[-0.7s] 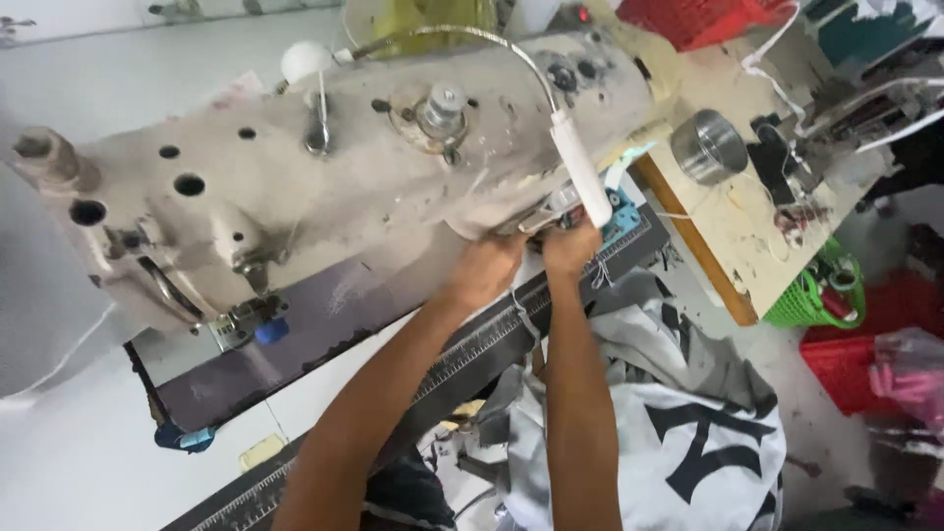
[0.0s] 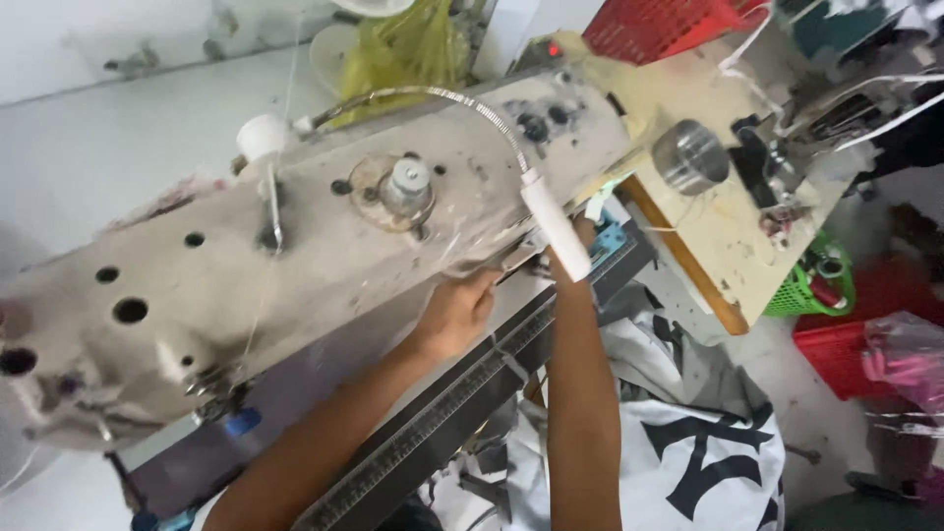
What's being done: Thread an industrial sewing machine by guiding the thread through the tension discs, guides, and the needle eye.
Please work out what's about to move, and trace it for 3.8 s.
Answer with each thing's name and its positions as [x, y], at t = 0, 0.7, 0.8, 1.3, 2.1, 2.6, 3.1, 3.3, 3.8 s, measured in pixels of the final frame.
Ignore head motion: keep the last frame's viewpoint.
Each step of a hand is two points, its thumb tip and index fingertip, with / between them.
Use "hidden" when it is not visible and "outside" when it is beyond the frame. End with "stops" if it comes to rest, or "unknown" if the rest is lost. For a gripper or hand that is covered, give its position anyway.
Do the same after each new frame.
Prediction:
narrow grey fabric strip: [501, 351] [493, 357] [494, 359] [490, 361] [487, 365] [476, 345] [473, 368] [472, 364] [475, 376]
small metal thread snips: [540, 271] [540, 271] [536, 281] [516, 293] [536, 283] [496, 368] [517, 336] [525, 323] [545, 292]
left hand: [491, 290]/[504, 273] [487, 303]/[490, 299] [487, 301]/[490, 302] [482, 297]/[483, 302] [490, 304]/[487, 300] [494, 304]/[497, 300] [498, 308]/[494, 313] [496, 309]/[491, 317] [504, 317]/[505, 300]
right hand: [575, 211]/[557, 226] [551, 277]/[579, 249] [535, 292]/[550, 270] [518, 306]/[521, 293] [522, 278]/[535, 287] [480, 356]/[481, 358] [510, 292]/[517, 291] [502, 297]/[511, 297] [563, 271]/[571, 245]

